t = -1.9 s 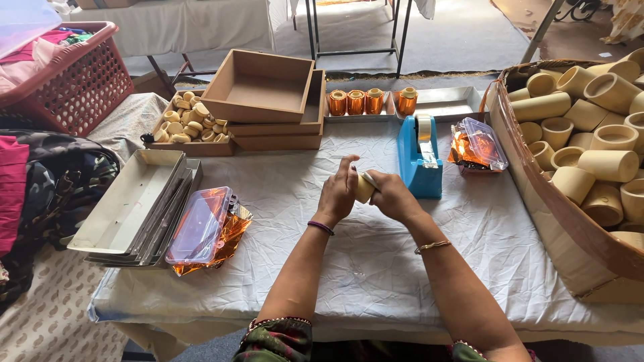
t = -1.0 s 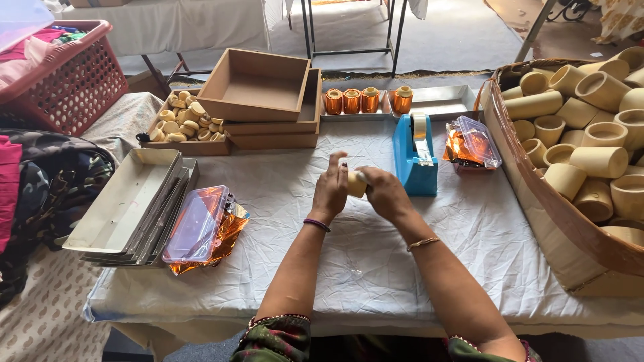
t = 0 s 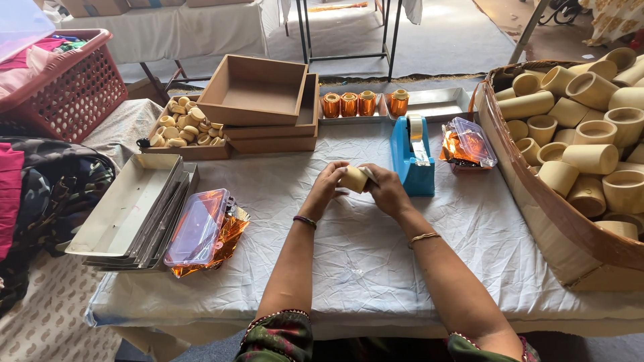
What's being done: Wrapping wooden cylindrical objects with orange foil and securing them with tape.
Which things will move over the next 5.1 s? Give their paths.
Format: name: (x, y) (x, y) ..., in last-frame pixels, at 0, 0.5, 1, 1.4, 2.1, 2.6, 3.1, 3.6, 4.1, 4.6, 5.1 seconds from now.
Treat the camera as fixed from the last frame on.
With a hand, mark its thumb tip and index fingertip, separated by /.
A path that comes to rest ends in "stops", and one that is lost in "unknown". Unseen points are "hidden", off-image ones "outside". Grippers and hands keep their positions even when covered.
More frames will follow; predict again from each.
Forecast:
hollow wooden cylinder cup: (353, 179) (356, 184) (334, 175) (335, 173) (341, 171) (342, 178) (364, 172) (361, 175) (342, 167) (353, 178) (359, 181)
folded grey sandpaper piece: (369, 176) (366, 179) (349, 176) (349, 178) (359, 170) (355, 177) (384, 171) (376, 167) (359, 161) (362, 165) (365, 172)
left hand: (347, 166)/(350, 165) (347, 171)/(355, 174) (322, 162)/(337, 176) (320, 162)/(339, 173) (345, 160)/(344, 161) (331, 157)/(345, 175) (358, 168)/(361, 167) (369, 184)/(365, 156) (333, 155)/(342, 162) (347, 164)/(356, 174) (351, 163)/(360, 170)
right hand: (363, 180)/(356, 168) (366, 187)/(356, 168) (344, 181)/(351, 171) (339, 185)/(345, 177) (353, 173)/(353, 176) (346, 177)/(354, 179) (371, 162)/(369, 168) (371, 162)/(370, 169) (367, 169)/(363, 153) (360, 171)/(352, 155) (373, 162)/(364, 156)

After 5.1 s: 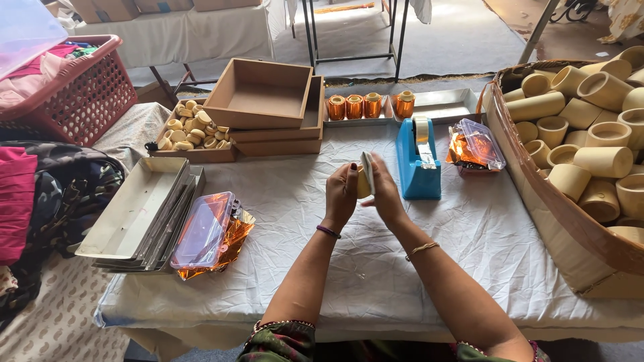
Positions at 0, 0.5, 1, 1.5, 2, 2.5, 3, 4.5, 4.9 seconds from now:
hollow wooden cylinder cup: (362, 182) (341, 170) (349, 175) (358, 181) (376, 177) (376, 180) (378, 179) (361, 170) (360, 163)
folded grey sandpaper piece: (368, 173) (348, 178) (348, 171) (367, 182) (388, 179) (385, 177) (384, 167) (369, 176) (377, 171)
left hand: (354, 164)/(363, 171) (333, 161)/(347, 178) (339, 158)/(351, 175) (352, 161)/(357, 169) (367, 169)/(375, 170) (364, 171)/(373, 170) (367, 174)/(376, 171) (349, 163)/(355, 166) (354, 164)/(356, 156)
right hand: (376, 163)/(367, 157) (344, 187)/(346, 172) (353, 181)/(346, 155) (367, 170)/(355, 160) (391, 156)/(370, 157) (387, 157)/(369, 162) (388, 156)/(369, 164) (369, 172)/(366, 155) (380, 162)/(371, 153)

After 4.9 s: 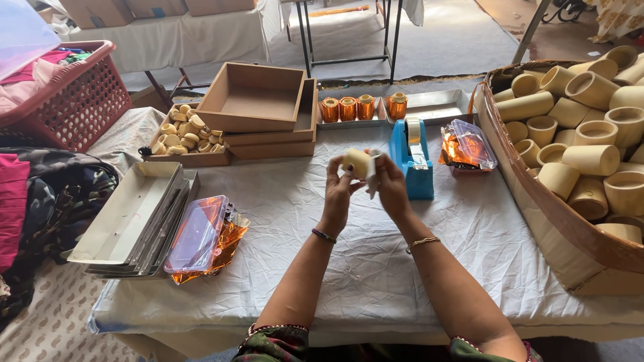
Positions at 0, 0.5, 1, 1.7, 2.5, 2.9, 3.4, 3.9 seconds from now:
hollow wooden cylinder cup: (356, 164) (357, 177) (358, 176) (361, 179) (337, 179) (370, 175) (343, 173) (342, 180)
folded grey sandpaper piece: (373, 171) (370, 170) (368, 170) (374, 171) (351, 182) (386, 164) (375, 167) (359, 185)
left hand: (350, 165)/(352, 157) (360, 170)/(347, 148) (368, 173)/(354, 158) (359, 171)/(357, 163) (330, 164)/(340, 169) (374, 180)/(370, 162) (326, 161)/(348, 174) (327, 162)/(341, 176)
right hand: (376, 162)/(367, 154) (373, 161)/(368, 152) (371, 161)/(364, 169) (373, 163)/(369, 175) (344, 191)/(347, 186) (382, 157)/(376, 171) (381, 159)/(376, 162) (351, 185)/(347, 178)

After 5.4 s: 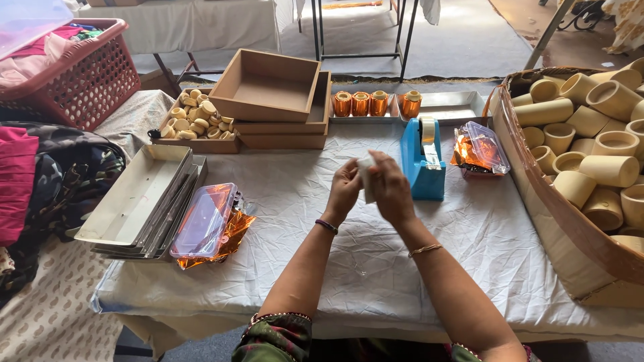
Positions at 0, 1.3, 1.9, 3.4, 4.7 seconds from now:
hollow wooden cylinder cup: hidden (373, 165) (355, 164) (373, 170) (390, 171)
folded grey sandpaper piece: (366, 178) (381, 164) (368, 165) (381, 162) hidden
left hand: (366, 168)/(370, 169) (371, 171)/(373, 171) (363, 164)/(359, 168) (363, 165)/(370, 166) (395, 186)/(397, 179)
right hand: (371, 165)/(372, 148) (388, 159)/(380, 156) (369, 170)/(374, 148) (365, 182)/(368, 166) (404, 154)/(384, 171)

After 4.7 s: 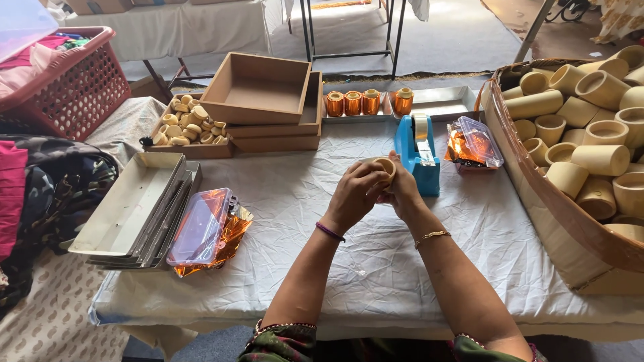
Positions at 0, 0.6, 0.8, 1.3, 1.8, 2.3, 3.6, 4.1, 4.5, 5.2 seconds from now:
hollow wooden cylinder cup: (382, 169) (343, 182) stops
folded grey sandpaper piece: hidden (371, 172) (369, 173) (360, 173) (360, 173) (363, 172) (357, 167) (357, 169) (350, 174) (363, 166)
left hand: (387, 184)/(388, 177) (339, 167)/(335, 165) (236, 137)/(236, 136) (229, 137)/(214, 134) (232, 146)/(214, 145) (193, 132)/(190, 127) (346, 165)/(338, 160) (348, 167)/(339, 165) (342, 163)/(332, 162) (353, 167)/(341, 168)
right hand: (396, 152)/(377, 170) (369, 161)/(368, 170) (367, 163)/(366, 168) (354, 167)/(354, 174) (355, 166)/(353, 168) (359, 164)/(355, 171) (356, 171)/(355, 153) (355, 171)/(351, 154) (350, 176)/(347, 158) (357, 172)/(352, 163)

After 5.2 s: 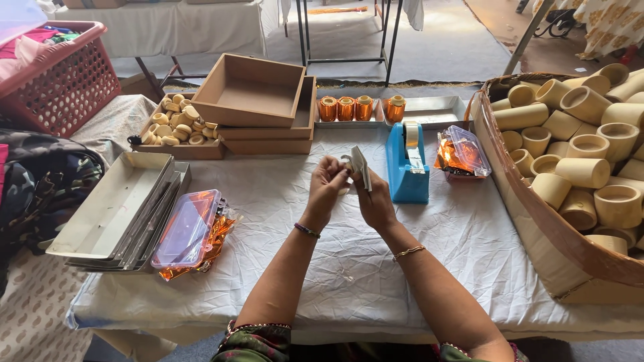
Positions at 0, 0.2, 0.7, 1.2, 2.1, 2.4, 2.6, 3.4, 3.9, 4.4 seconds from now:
folded grey sandpaper piece: (360, 168) (348, 176) (348, 178) (341, 178) (357, 173) (362, 173) (365, 171) (342, 185) (340, 189) (339, 190)
small round wooden lid: (345, 167) (343, 166) (337, 162) (332, 159) (340, 171) (343, 171) (342, 172) (335, 177) (330, 180) hidden
left hand: (350, 168)/(338, 169) (335, 162)/(326, 165) (335, 163)/(327, 165) (326, 160)/(319, 163) (335, 167)/(334, 164) (337, 160)/(344, 165) (336, 165)/(340, 159) (330, 163)/(336, 147) (314, 157)/(323, 142) (329, 163)/(318, 139)
right hand: (354, 173)/(349, 165) (345, 180)/(346, 158) (345, 181)/(345, 158) (338, 184)/(338, 161) (349, 176)/(347, 174) (352, 174)/(348, 172) (362, 172)/(357, 167) (342, 186)/(338, 177) (337, 190)/(334, 185) (336, 192)/(334, 182)

